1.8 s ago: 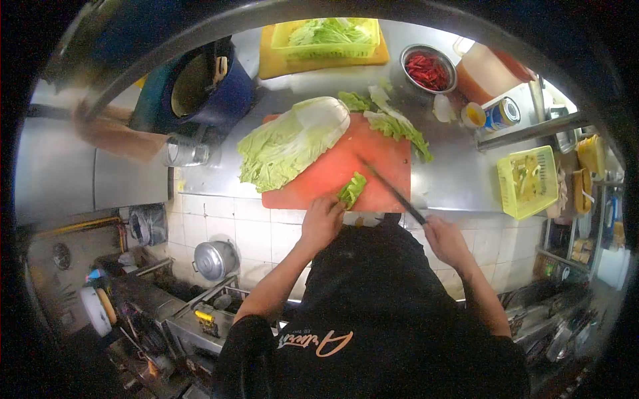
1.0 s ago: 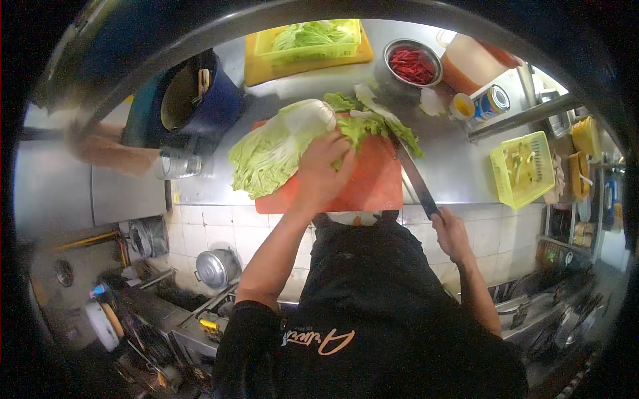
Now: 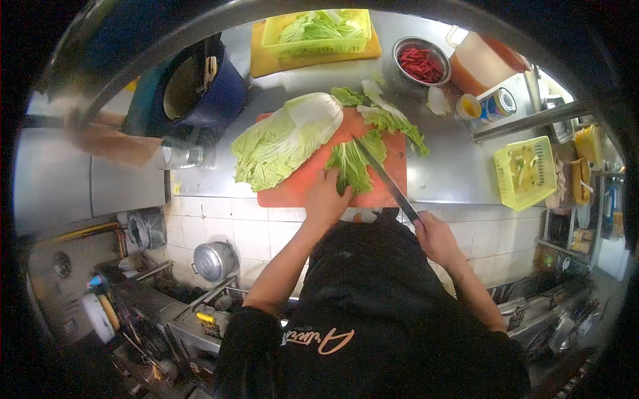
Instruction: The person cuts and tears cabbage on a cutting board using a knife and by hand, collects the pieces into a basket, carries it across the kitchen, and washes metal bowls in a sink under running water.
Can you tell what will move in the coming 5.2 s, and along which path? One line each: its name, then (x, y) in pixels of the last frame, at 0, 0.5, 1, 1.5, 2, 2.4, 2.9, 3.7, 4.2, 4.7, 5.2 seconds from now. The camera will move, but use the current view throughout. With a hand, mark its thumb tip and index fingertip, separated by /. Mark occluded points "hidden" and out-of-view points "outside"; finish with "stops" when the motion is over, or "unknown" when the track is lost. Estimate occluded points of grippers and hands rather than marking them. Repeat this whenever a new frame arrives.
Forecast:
kitchen knife: (389, 184) (375, 189) (383, 186) (430, 179) (411, 175) (409, 171) (408, 169) (405, 166) (355, 124) (410, 147) (402, 154)
napa cabbage head: (286, 140) (286, 140) (286, 140) (286, 140) (295, 137) (276, 137) (287, 133) (272, 134) stops
large green cabbage leaf: (356, 160) (358, 166) (360, 161) (357, 97) hidden hidden hidden hidden hidden hidden hidden
left hand: (348, 187)/(333, 171) (341, 196)/(335, 190) (332, 176)/(326, 166) (355, 104)/(345, 86) (300, 139)/(285, 106) (286, 155)/(279, 140) (303, 154)/(289, 130) (299, 154)/(279, 129) (260, 137)/(258, 128) (345, 150)/(332, 139) (334, 167)/(335, 153)
right hand: (417, 223)/(421, 221) (408, 223)/(409, 213) (417, 219)/(421, 215) (442, 216)/(444, 219) (426, 209)/(428, 215) (425, 204)/(428, 209) (424, 205)/(428, 209) (422, 203)/(428, 207) (367, 173)/(369, 161) (417, 180)/(419, 180) (419, 210)/(421, 202)

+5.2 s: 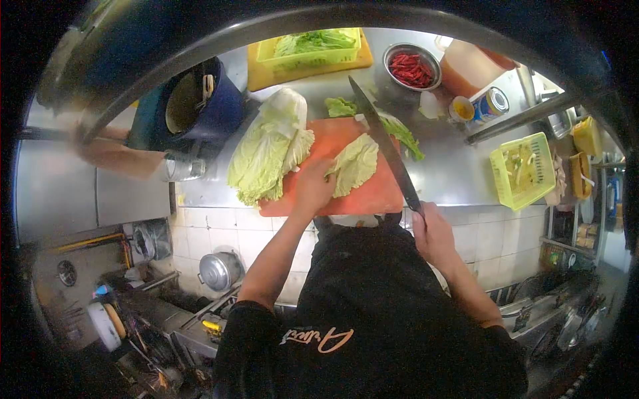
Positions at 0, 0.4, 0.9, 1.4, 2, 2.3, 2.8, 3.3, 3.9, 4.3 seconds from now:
kitchen knife: (393, 160) (379, 181) (367, 194) (427, 171) (401, 183) (380, 191) (370, 183) (379, 177) (336, 158) (317, 168)
napa cabbage head: (270, 146) (270, 146) (270, 146) (270, 146) (270, 146) (263, 140) (255, 128) (290, 165) (289, 166) (286, 173)
pale cabbage leaf: (353, 165) (337, 175) (332, 188) (379, 152) hidden hidden hidden hidden hidden hidden
left hand: (330, 175)/(331, 161) (325, 182)/(316, 165) (327, 194)/(319, 182) (376, 167)/(370, 146) (292, 33)/(281, 25) (292, 153)/(274, 121) (270, 147)/(256, 118) (269, 153)/(264, 135) (269, 169)/(258, 147) (255, 162)/(251, 154)
right hand: (412, 214)/(414, 206) (406, 216)/(411, 210) (399, 221)/(401, 213) (434, 208)/(436, 211) (420, 221)/(423, 222) (409, 222)/(413, 223) (401, 211)/(402, 211) (402, 210)/(406, 216) (367, 203)/(368, 186) (343, 196)/(340, 179)

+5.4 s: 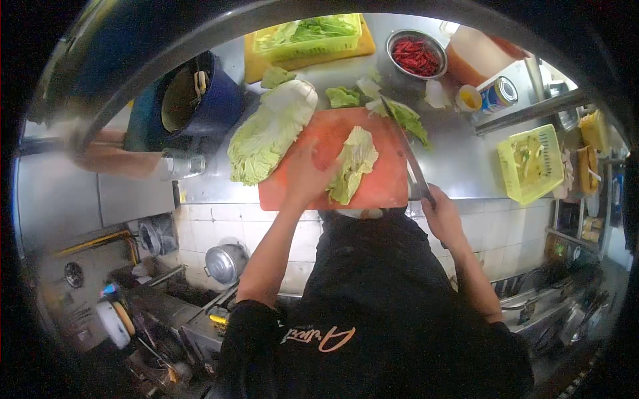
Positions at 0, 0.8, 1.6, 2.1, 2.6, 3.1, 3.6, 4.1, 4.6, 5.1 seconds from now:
kitchen knife: (413, 165) (380, 157) (447, 144) (444, 151) (444, 151) (444, 151) (444, 151) (444, 151) hidden hidden
yellow basket of cabbage pieces: (308, 39) (308, 39) (308, 39) (308, 39) (308, 39) hidden hidden hidden (331, 165) (321, 184)
pale cabbage leaf: (352, 164) (341, 174) (371, 132) (338, 152) (338, 154) (303, 164) (297, 184) (265, 187) (335, 133) hidden
crumpled green cabbage leaf: (342, 97) (342, 97) (342, 97) (342, 97) (342, 97) (342, 97) (342, 97) (342, 97) (342, 97) (329, 91)
left hand: (331, 157)/(320, 149) (330, 186)/(320, 174) (379, 148)/(376, 135) (341, 181)/(332, 166) (342, 170)/(335, 152) (309, 167)/(303, 162) (301, 185)/(297, 183) (270, 189)/(268, 189) (335, 171)/(325, 145) (290, 226)/(281, 209)
right hand: (425, 200)/(425, 187) (417, 212)/(419, 198) (455, 180)/(461, 163) (380, 165)/(378, 146) (320, 80)/(318, 67) (284, 68)/(278, 59) (337, 45)/(328, 35) (378, 32)/(369, 21) (387, 125)/(373, 111) (331, 87)/(331, 84)

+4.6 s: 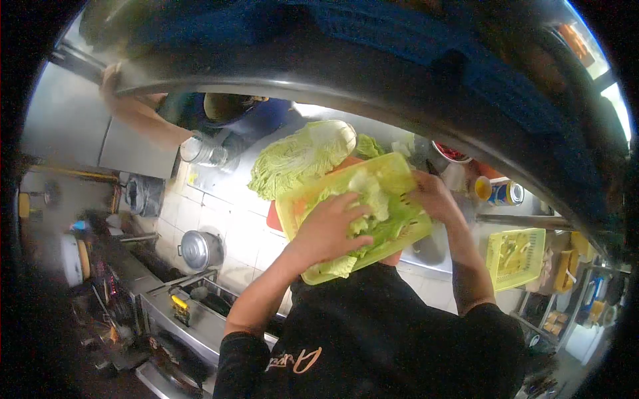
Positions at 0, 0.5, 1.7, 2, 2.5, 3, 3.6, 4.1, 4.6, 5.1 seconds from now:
yellow basket of cabbage pieces: (353, 216) (334, 225) (132, 196) (118, 180) (120, 136) (124, 87) (180, 21) outside outside outside
crumpled green cabbage leaf: (367, 148) (366, 140) (140, 168) (121, 154) (130, 116) hidden hidden hidden hidden hidden
left hand: (356, 224)/(356, 199) (290, 249)/(286, 230) (138, 231)/(136, 223) (124, 213)/(124, 208) (109, 158)/(111, 153) (116, 102)/(121, 96) (162, 27)/(167, 25) outside outside outside
right hand: (409, 196)/(401, 179) (369, 139)/(370, 136) (129, 160)/(129, 160) (112, 146)/(113, 146) (124, 108)/(126, 107) (124, 65)/(130, 62) (189, 23)/(196, 24) outside outside outside

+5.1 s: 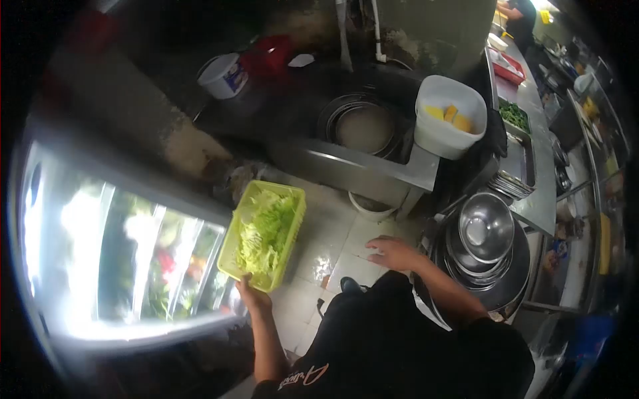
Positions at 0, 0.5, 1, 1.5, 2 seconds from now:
yellow basket of cabbage pieces: (263, 234) (255, 131) (255, 107) stops
faucet with hose: (343, 35) (343, 35) (343, 35) (358, 37) (345, 23)
left hand: (248, 275)/(244, 266) (239, 142)/(240, 146) (340, 106)/(341, 99) (363, 101)/(365, 102) (369, 86)/(375, 92)
right hand: (371, 257)/(371, 244) (371, 48)/(381, 39) outside (432, 43)/(435, 44) outside

